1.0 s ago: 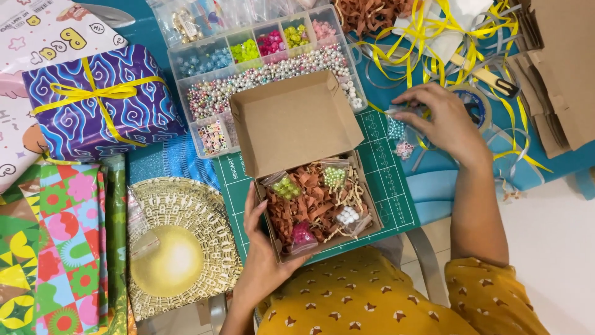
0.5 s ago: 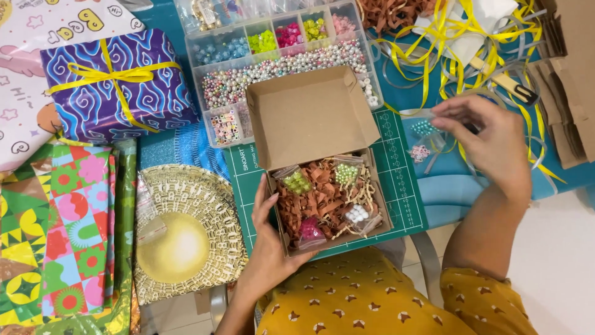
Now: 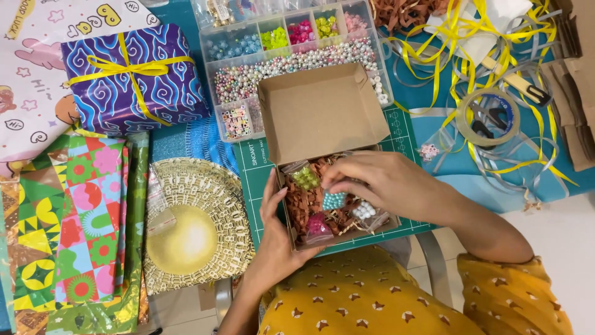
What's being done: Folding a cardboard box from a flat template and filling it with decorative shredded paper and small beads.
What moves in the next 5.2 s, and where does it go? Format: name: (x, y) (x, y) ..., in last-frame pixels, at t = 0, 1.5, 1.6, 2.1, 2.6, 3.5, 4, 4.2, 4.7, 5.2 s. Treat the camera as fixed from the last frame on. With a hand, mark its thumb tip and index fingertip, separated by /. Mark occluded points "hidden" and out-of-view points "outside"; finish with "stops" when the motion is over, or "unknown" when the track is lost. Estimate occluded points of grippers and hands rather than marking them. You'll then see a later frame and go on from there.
small bag of turquoise beads: (334, 199) (333, 179) stops
small bag of pale pink and white beads: (429, 152) (429, 152) (426, 159) (406, 171) (315, 196) (326, 202) stops
left hand: (334, 243)/(284, 189) (330, 244)/(280, 188) (330, 244)/(281, 188) (334, 256)/(275, 190) (332, 252)/(273, 192) (309, 246)/(318, 239) (315, 242)/(327, 226) (349, 235)/(326, 228) (327, 215)/(335, 212) (294, 243)/(226, 223)
right hand: (335, 192)/(327, 184) (439, 145)/(446, 130) (434, 150)/(444, 132) (430, 165)/(430, 155) (337, 204)/(323, 206) (398, 223)/(383, 215) (392, 224)/(374, 221) (389, 227)/(370, 220) (353, 164)/(357, 157) (409, 162)/(416, 158)

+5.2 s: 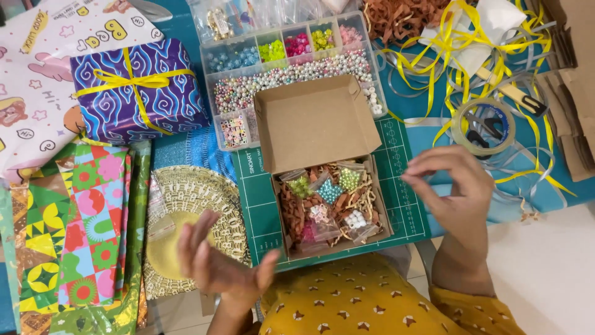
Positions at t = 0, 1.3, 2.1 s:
open brown cardboard box: (321, 158) (322, 164) (477, 100)
small bag of turquoise beads: (328, 191) (328, 191) (464, 127)
small bag of pale pink and white beads: (320, 214) (320, 214) (441, 146)
left hand: (286, 252)/(218, 232) (300, 258)/(283, 202) (294, 256)/(285, 217)
right hand: (400, 174)/(407, 170) (382, 183)/(375, 157) (537, 125)/(541, 113)

